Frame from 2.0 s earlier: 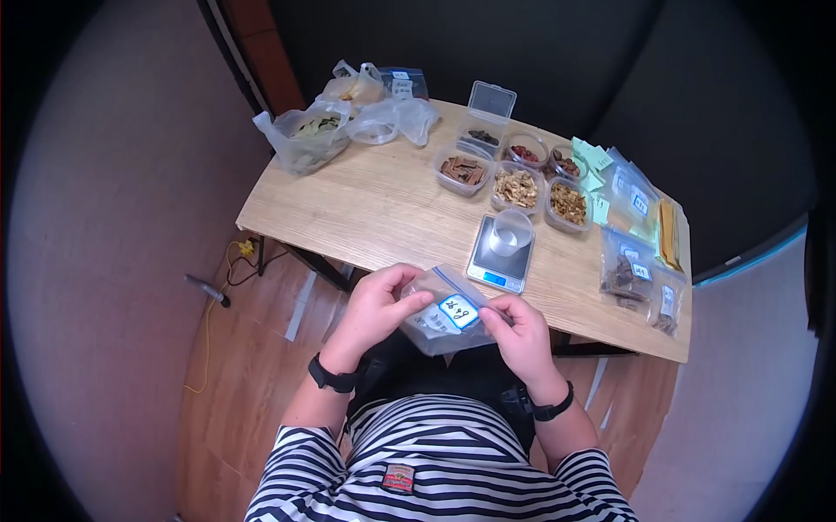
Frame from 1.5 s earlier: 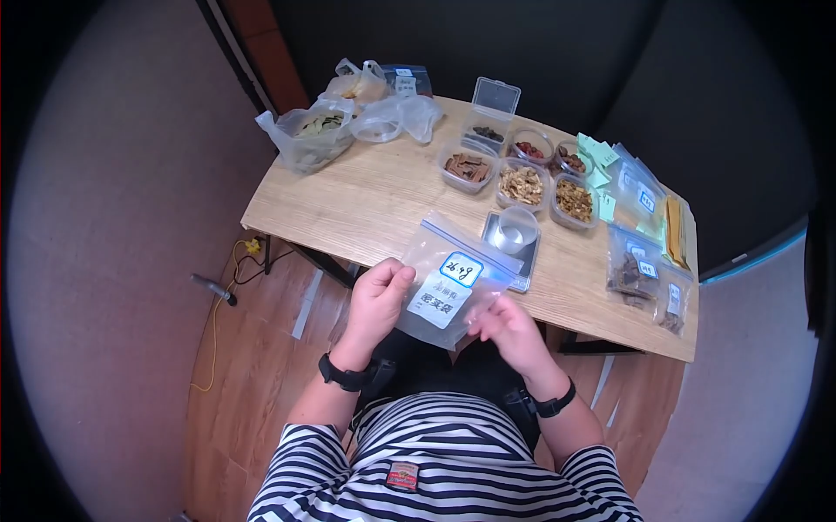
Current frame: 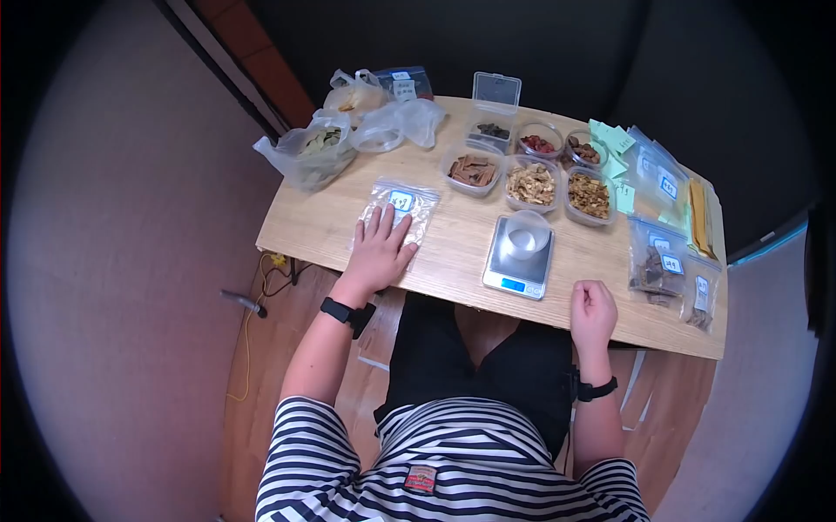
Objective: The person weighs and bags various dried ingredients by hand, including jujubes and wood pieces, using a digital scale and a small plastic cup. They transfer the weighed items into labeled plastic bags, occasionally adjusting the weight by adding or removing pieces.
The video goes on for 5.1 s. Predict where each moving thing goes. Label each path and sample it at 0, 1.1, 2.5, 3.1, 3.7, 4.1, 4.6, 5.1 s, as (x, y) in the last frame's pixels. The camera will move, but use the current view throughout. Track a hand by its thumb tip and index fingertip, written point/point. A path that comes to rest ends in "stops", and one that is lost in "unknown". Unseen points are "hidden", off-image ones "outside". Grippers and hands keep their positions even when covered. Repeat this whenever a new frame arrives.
left hand: (413, 246)/(405, 216) (474, 252)/(460, 266) (466, 237)/(444, 215) (471, 251)/(457, 263) (471, 254)/(457, 266) (471, 245)/(446, 217) (467, 245)/(449, 219) (462, 246)/(456, 251)
right hand: (578, 285)/(578, 291) (576, 286)/(578, 295) (579, 285)/(579, 294) (577, 288)/(578, 295) (575, 286)/(577, 293) (576, 287)/(578, 292) (686, 252)/(696, 258) (677, 258)/(687, 267)

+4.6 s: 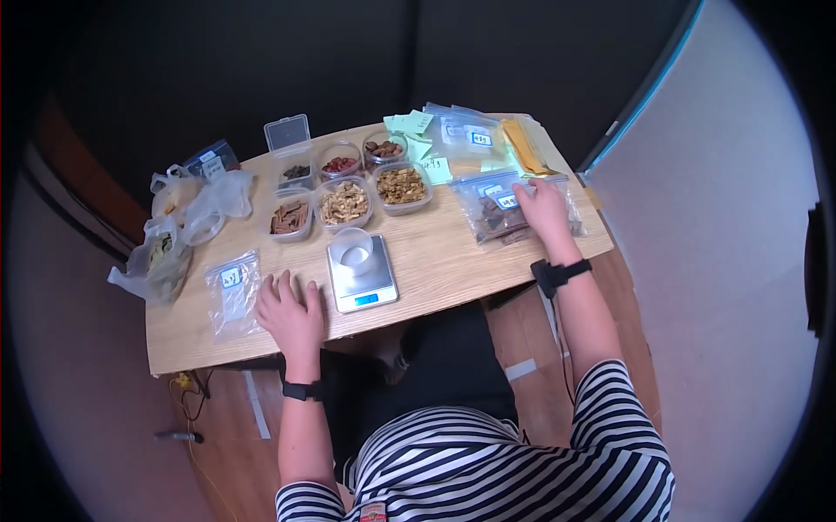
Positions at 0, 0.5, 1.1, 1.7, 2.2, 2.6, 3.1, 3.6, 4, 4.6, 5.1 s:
clear zip bag of dried herbs labeled 29g: (503, 209) (503, 207) (487, 219) (489, 218) (494, 216) (459, 248) (417, 291) (415, 315) (415, 321) (419, 331) (426, 341)
left hand: (310, 286)/(285, 272) (305, 290)/(304, 296) (300, 294)/(300, 297) (351, 318)/(354, 320) (379, 322)/(379, 323) (421, 312)/(415, 293) (396, 312)/(407, 294) (398, 328)/(406, 316) (401, 331)/(408, 321) (403, 335)/(408, 327) (407, 338)/(412, 332)
right hand: (518, 183)/(533, 182) (514, 194)/(530, 195) (502, 214)/(510, 213) (508, 208)/(511, 206) (520, 206)/(520, 199) (491, 240)/(484, 227) (460, 282)/(453, 265) (428, 294)/(427, 268) (430, 294)/(432, 285) (428, 325)/(424, 315) (416, 328)/(407, 318)

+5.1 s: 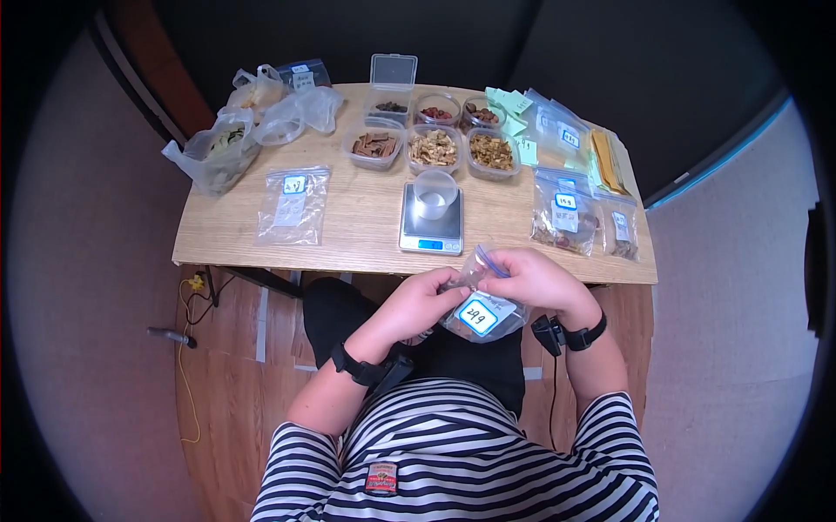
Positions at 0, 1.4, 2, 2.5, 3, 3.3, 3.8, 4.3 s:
clear zip bag of dried herbs labeled 29g: (483, 300) (475, 275) (472, 270) (462, 261) (463, 271) (454, 271) (442, 271) (441, 268)
left hand: (467, 291)/(470, 288) (446, 273)/(455, 259) (434, 289)/(450, 256) (425, 276)/(436, 244) (421, 262)/(440, 243) (417, 254)/(443, 241) (416, 258)/(438, 241) (414, 258)/(433, 236)
right hand: (480, 283)/(471, 272) (490, 272)/(475, 272) (520, 226)/(484, 246) (530, 215)/(483, 243) (482, 273)/(465, 265) (473, 276)/(456, 255) (444, 268)/(445, 256) (435, 264)/(436, 257)

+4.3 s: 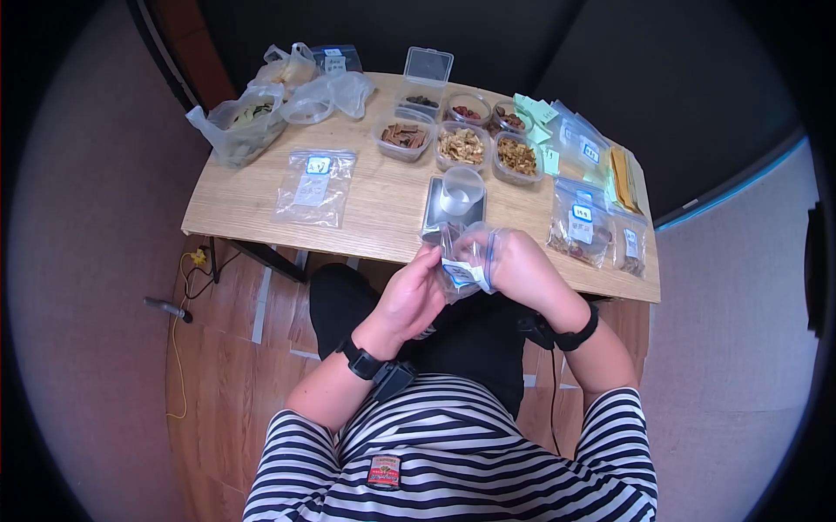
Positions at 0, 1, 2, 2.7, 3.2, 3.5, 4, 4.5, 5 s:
clear zip bag of dried herbs labeled 29g: (465, 262) (466, 268) (463, 272) (446, 258) (412, 226) (393, 200) (390, 199) (391, 201) (382, 205)
bunch of reddish-brown bark pieces: hidden hidden hidden (442, 245) (427, 208) (414, 164) (420, 126) hidden hidden
left hand: (441, 250)/(460, 230) (428, 237)/(456, 229) (427, 239)/(455, 232) (404, 222)/(435, 216) (368, 203)/(395, 196) (336, 194)/(366, 180) (336, 195)/(369, 182) (340, 196)/(372, 184) (341, 197)/(379, 186)
right hand: (461, 258)/(461, 252) (472, 285)/(455, 257) (464, 280)/(451, 264) (454, 274)/(431, 258) (435, 224)/(418, 206) (424, 154)/(422, 151) (417, 123)/(420, 124) (414, 110)/(419, 114) (403, 191)/(409, 180)

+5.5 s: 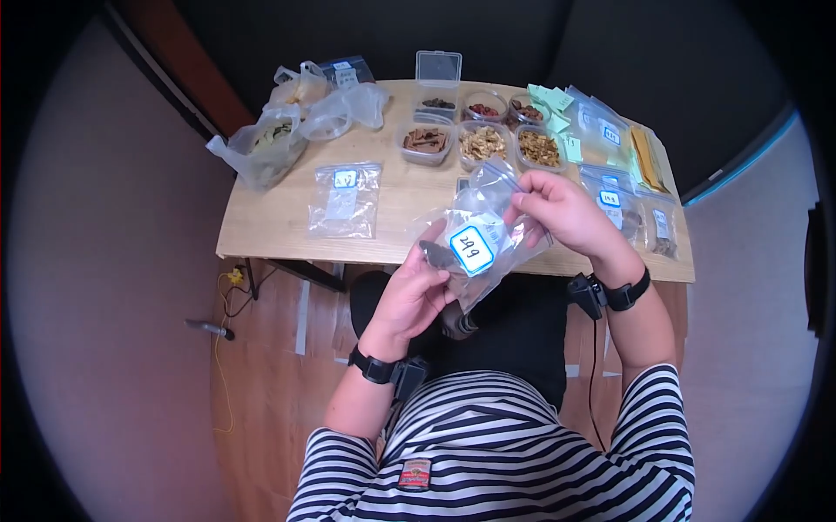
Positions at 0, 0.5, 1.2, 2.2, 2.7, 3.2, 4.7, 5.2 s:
clear zip bag of dried herbs labeled 29g: (479, 238) (518, 256) (510, 272) (499, 276) (497, 260) (477, 243) (425, 214) (417, 235)
bunch of dark dried root slices: (439, 256) (476, 268) (477, 275) (485, 266) (510, 241) (527, 205) (431, 92) hidden
left hand: (445, 270)/(444, 224) (461, 249)/(483, 231) (461, 244)/(491, 225) (465, 245)/(491, 230) (440, 237)/(470, 221) (410, 232)/(442, 212) (373, 205)/(404, 188) (360, 220)/(385, 210)
right hand: (514, 199)/(512, 207) (574, 200)/(543, 224) (514, 275)/(479, 251) (494, 284)/(478, 266) (509, 259)/(501, 246) (524, 206)/(516, 205) (431, 80)/(436, 84) (446, 275)/(444, 241)

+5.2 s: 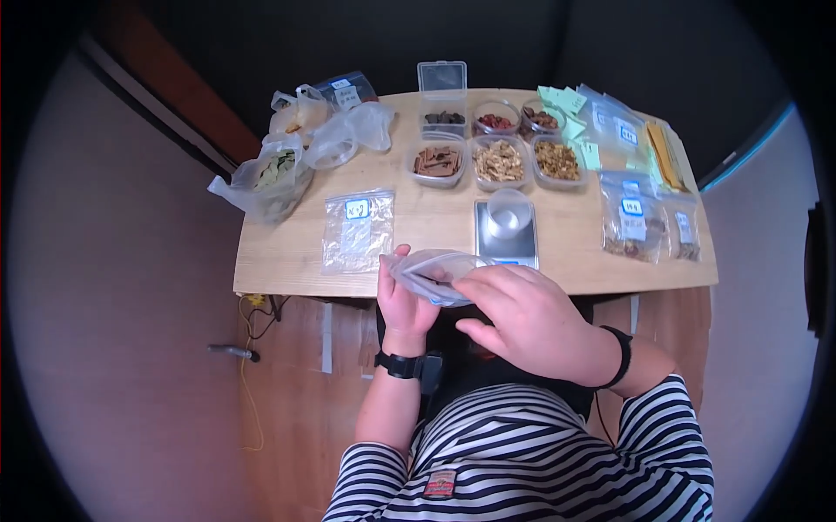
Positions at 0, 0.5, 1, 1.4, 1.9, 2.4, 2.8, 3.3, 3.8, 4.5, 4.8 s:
clear zip bag of dried herbs labeled 29g: (438, 278) (496, 306) (542, 311) (556, 288) (559, 295) (541, 285) (427, 231) (418, 216) (425, 223) (431, 287) (454, 301)
single dark dried root slice: hidden hidden hidden hidden hidden (559, 280) (542, 235) (472, 122) hidden hidden hidden
left hand: (377, 259)/(401, 248) (417, 268)/(454, 250) (490, 264)/(521, 256) (516, 297)/(526, 274) (531, 317)/(540, 284) (504, 303)/(511, 276) (408, 265)/(413, 243) (402, 250)/(406, 226) (406, 252)/(410, 227) (400, 266)/(438, 266) (423, 279)/(448, 271)
right hand: (470, 327)/(466, 292) (541, 315)/(515, 313) (549, 313)/(526, 299) (559, 269)/(541, 268) (549, 317)/(532, 290) (552, 287)/(548, 283) (559, 237)/(544, 230) (479, 126)/(475, 131) (457, 101)/(454, 107) (572, 241)/(563, 243) (544, 354)/(527, 331)

